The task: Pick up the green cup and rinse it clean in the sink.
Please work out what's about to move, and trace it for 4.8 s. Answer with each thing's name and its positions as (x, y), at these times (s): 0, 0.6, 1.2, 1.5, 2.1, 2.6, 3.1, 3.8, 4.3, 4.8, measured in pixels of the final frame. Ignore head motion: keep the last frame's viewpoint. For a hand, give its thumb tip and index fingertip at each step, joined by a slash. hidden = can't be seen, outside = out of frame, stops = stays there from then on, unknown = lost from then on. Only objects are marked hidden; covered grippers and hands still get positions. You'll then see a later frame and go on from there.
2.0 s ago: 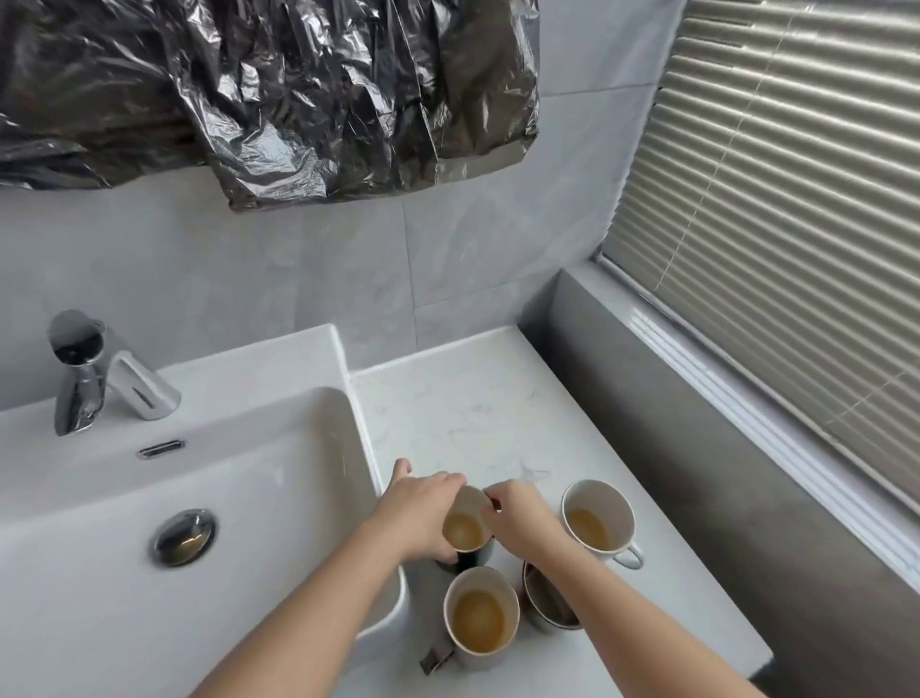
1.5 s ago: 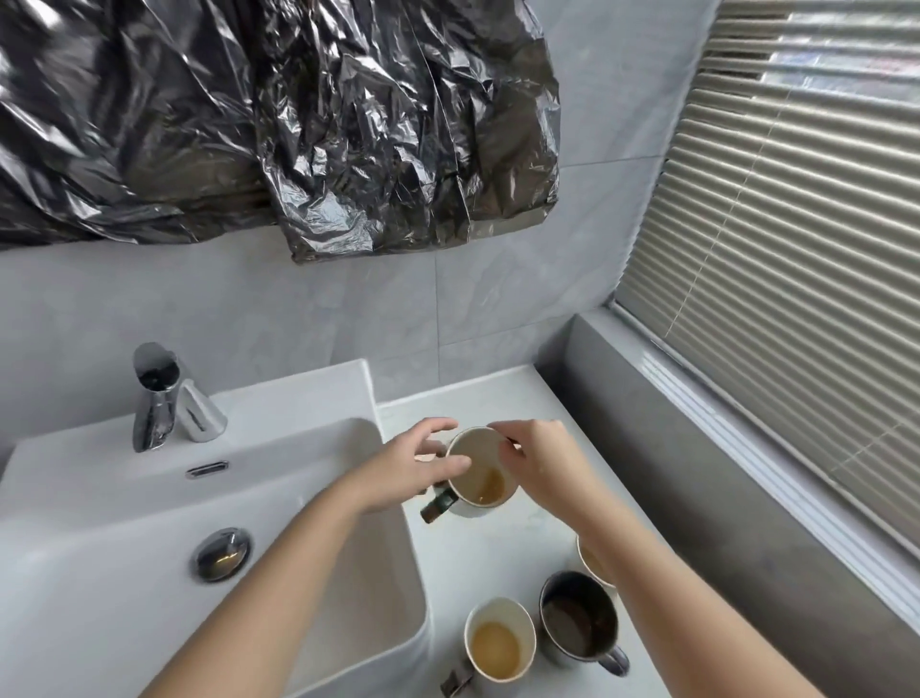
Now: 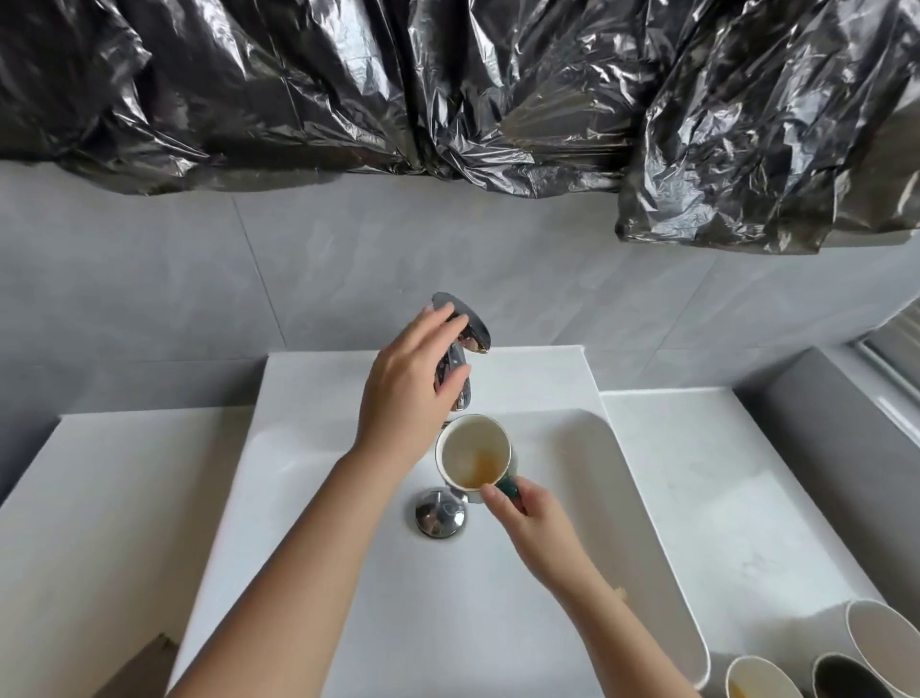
green mug: (476, 456) (512, 445) (511, 462) (480, 460) (461, 449) (454, 459) (460, 471) (470, 463) (459, 458) (458, 468)
left hand: (460, 365)/(460, 318) (445, 362)/(469, 330) (458, 366)/(469, 335) (451, 341)/(456, 313) (409, 439)/(428, 426) (437, 495)/(443, 491) (434, 510)/(444, 512) (416, 531)/(439, 514) (408, 539)/(435, 525) (409, 514)/(428, 527)
right hand: (479, 485)/(510, 516) (529, 487)/(538, 501) (513, 484)/(551, 504) (488, 476)/(508, 493) (477, 466)/(499, 491) (473, 476)/(496, 496) (480, 484)/(509, 500) (477, 466)/(499, 423) (464, 484)/(481, 440) (462, 479)/(474, 443)

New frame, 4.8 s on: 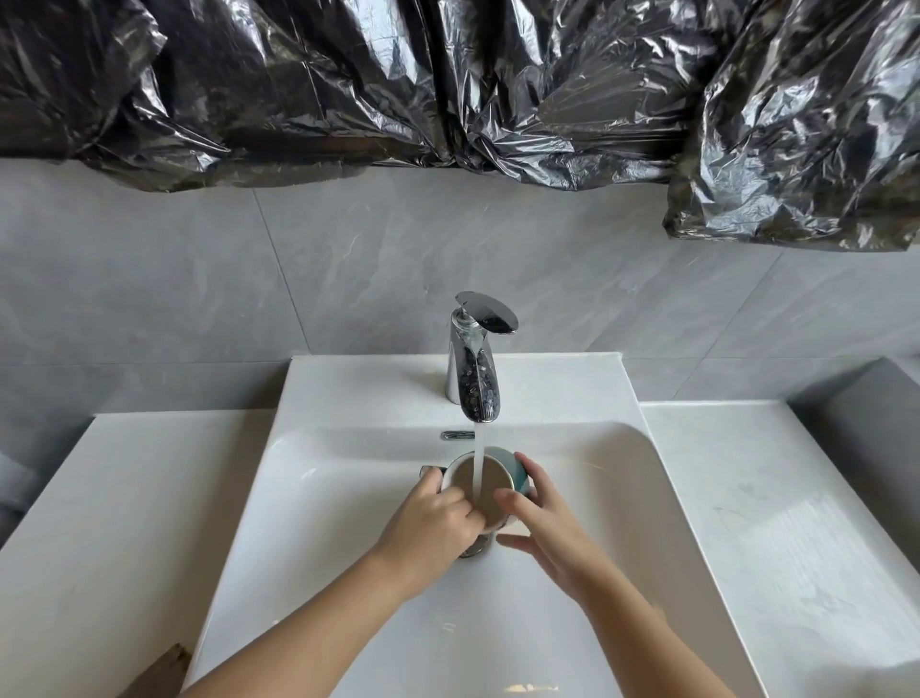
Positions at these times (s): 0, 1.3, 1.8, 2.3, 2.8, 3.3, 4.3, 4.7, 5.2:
green mug: (484, 484) (492, 501) (490, 505) (498, 498) (493, 500) (488, 505) (485, 493) (480, 498) (477, 502)
left hand: (432, 530)/(452, 546) (470, 595)/(471, 574) (465, 544)/(496, 542) (429, 586)/(455, 575) (465, 515)/(481, 498) (463, 544)/(492, 525) (442, 574)/(461, 564) (440, 557)/(469, 553) (456, 522)/(494, 484)
right hand: (489, 497)/(503, 456) (498, 512)/(500, 476) (500, 508)/(497, 463) (512, 495)/(531, 450) (498, 496)/(506, 482) (496, 499)/(503, 477) (494, 484)/(493, 464) (488, 502)/(498, 472) (476, 482)/(477, 465)

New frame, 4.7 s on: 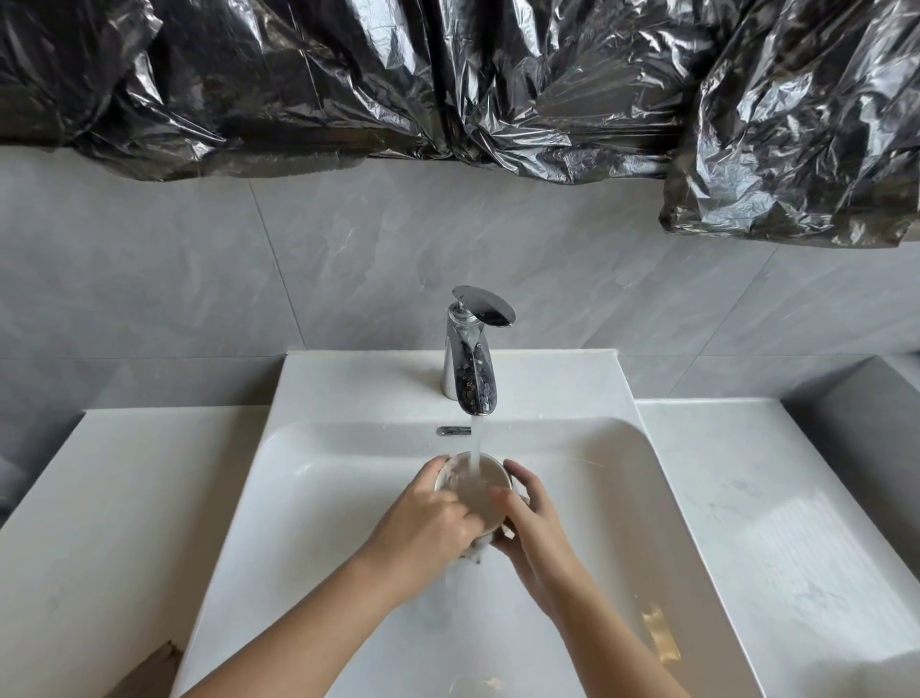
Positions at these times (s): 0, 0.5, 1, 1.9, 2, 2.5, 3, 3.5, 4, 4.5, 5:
green mug: (476, 492) (472, 497) (477, 496) (481, 512) (479, 513) (477, 507) (479, 500) (471, 505) (481, 498) (478, 490) (474, 500)
left hand: (435, 551)/(465, 547) (451, 517)/(490, 479) (445, 541)/(459, 527) (502, 550)/(497, 502) (499, 553)/(496, 496) (457, 509)/(470, 485) (460, 474)/(473, 467) (464, 497)/(467, 471) (477, 488)/(482, 489) (456, 450)/(475, 473) (450, 450)/(482, 467)
right hand: (484, 496)/(494, 467) (472, 476)/(472, 460) (480, 483)/(484, 452) (489, 479)/(482, 468) (492, 479)/(479, 470) (500, 467)/(481, 470) (503, 457)/(463, 464) (490, 472)/(467, 457) (498, 472)/(479, 449) (489, 476)/(486, 441) (488, 478)/(478, 448)

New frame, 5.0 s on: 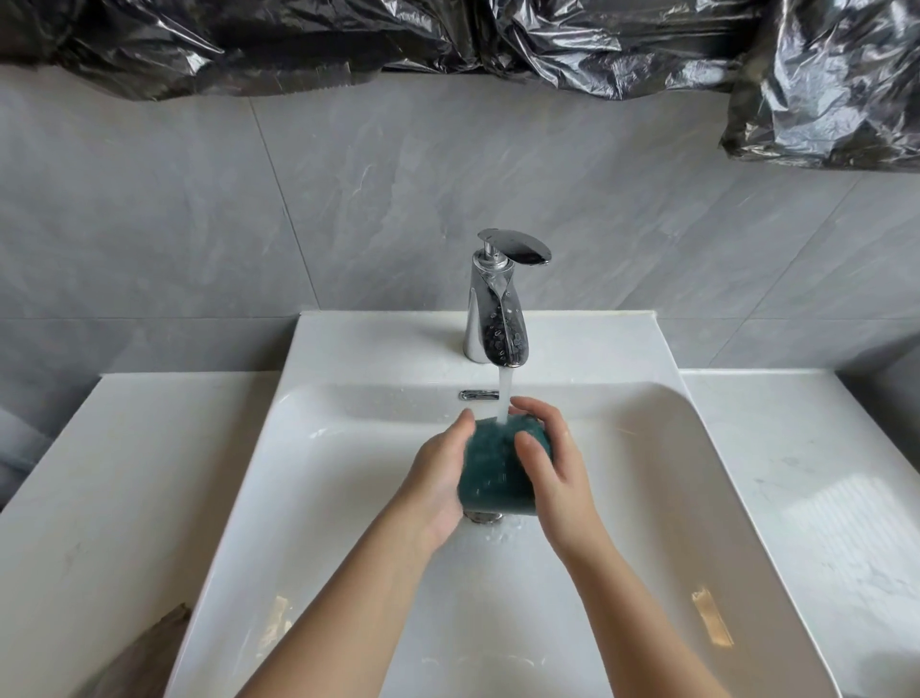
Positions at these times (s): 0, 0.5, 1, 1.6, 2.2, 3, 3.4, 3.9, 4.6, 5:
green mug: (500, 465) (505, 447) (503, 446) (468, 447) (472, 443) (464, 456) (482, 450) (501, 462) (490, 443) (509, 445)
left hand: (474, 411)/(508, 431) (506, 414)/(519, 411) (495, 420)/(510, 419) (435, 406)/(467, 424) (430, 417)/(465, 427) (431, 412)/(460, 429) (442, 422)/(472, 436) (486, 402)/(495, 433) (503, 431)/(485, 407) (484, 372)/(522, 410)
right hand: (517, 440)/(505, 408) (518, 408)/(516, 388) (516, 414)/(512, 392) (487, 431)/(476, 392) (488, 435)/(482, 391) (491, 400)/(459, 395) (526, 419)/(502, 398) (526, 418)/(481, 430) (547, 411)/(508, 418) (553, 413)/(521, 434)

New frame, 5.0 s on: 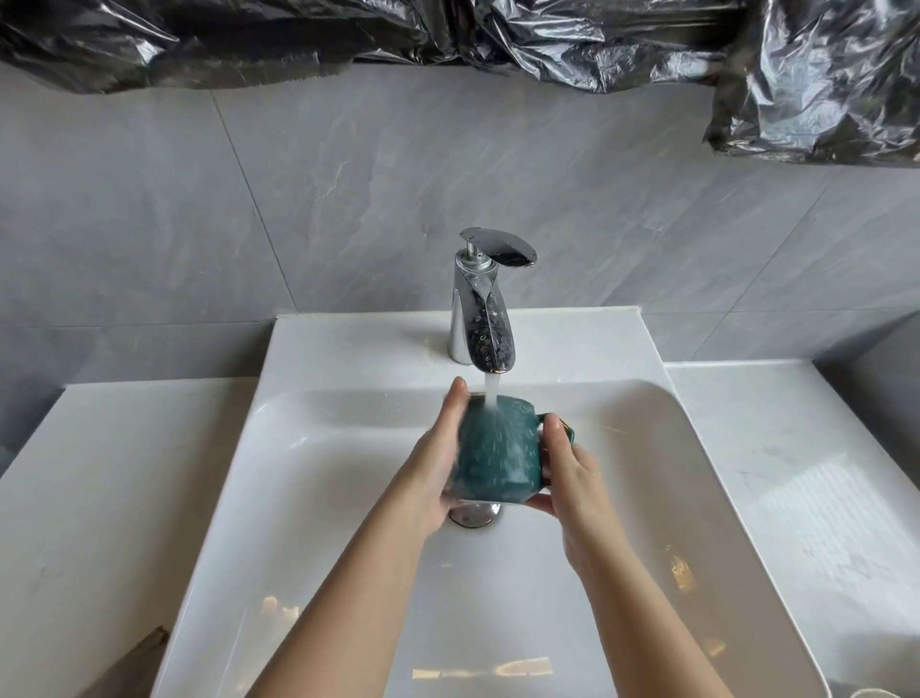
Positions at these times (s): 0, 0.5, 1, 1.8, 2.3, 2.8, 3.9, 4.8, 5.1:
green mug: (497, 450) (473, 456) (483, 451) (487, 453) (500, 466) (500, 468) (486, 457) (482, 464) (482, 465)
left hand: (469, 377)/(509, 413) (441, 412)/(479, 391) (466, 483)/(482, 475) (475, 502)/(473, 509) (439, 568)/(452, 541) (414, 490)/(433, 510) (438, 490)/(467, 491) (445, 493)/(487, 475) (437, 483)/(481, 477)
right hand: (541, 416)/(509, 438) (507, 430)/(551, 480) (505, 451)/(529, 492) (506, 450)/(544, 484) (513, 459)/(524, 406) (510, 456)/(501, 430) (494, 458)/(520, 409) (494, 451)/(479, 447) (494, 445)/(482, 438)

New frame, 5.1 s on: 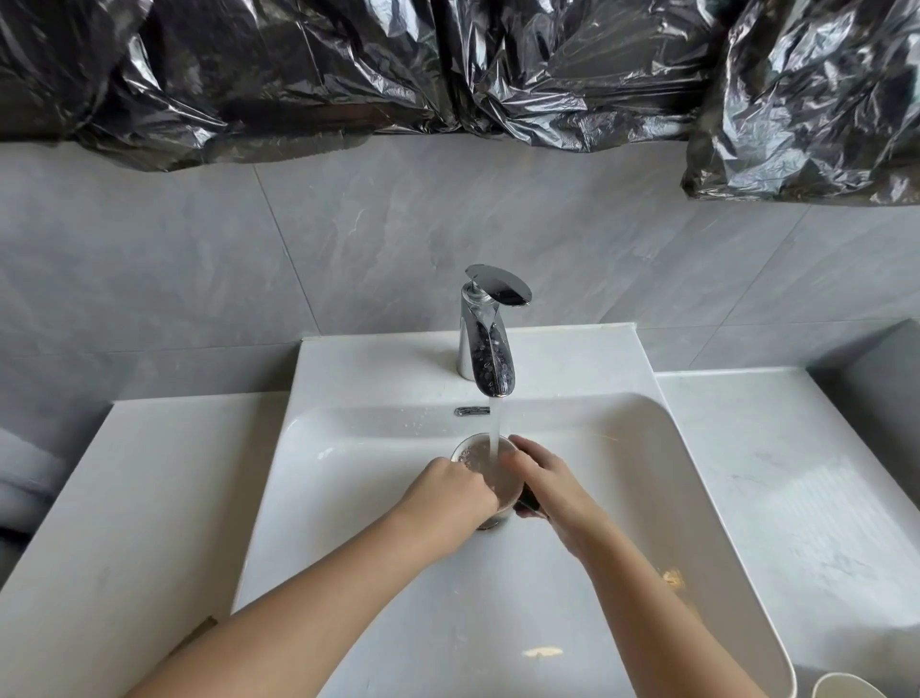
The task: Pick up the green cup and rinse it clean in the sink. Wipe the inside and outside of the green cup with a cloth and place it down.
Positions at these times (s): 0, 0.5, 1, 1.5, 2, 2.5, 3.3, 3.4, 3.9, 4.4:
green mug: (489, 474) (498, 474) (496, 466) (499, 480) (457, 553) (439, 575) (423, 557) (410, 563) (379, 598) (408, 569)
gray-brown cloth: (198, 630) (198, 630) (198, 630) (198, 630) (198, 630) (198, 630) (198, 630) (198, 630) outside (240, 581)
left hand: (449, 490)/(489, 484) (488, 543)/(485, 513) (525, 362)/(518, 290) (445, 471)/(438, 427) (461, 551)/(445, 507) (455, 537)/(424, 553) (194, 615)/(200, 584) (173, 677)/(163, 637) outside (238, 587)/(213, 594)
right hand: (498, 457)/(488, 449) (514, 462)/(548, 500) (511, 464)/(532, 483) (516, 476)/(546, 505) (493, 532)/(508, 577) (477, 565)/(488, 595) (440, 570)/(451, 585) (421, 585)/(433, 593) (391, 620)/(419, 632) (420, 595)/(445, 621)

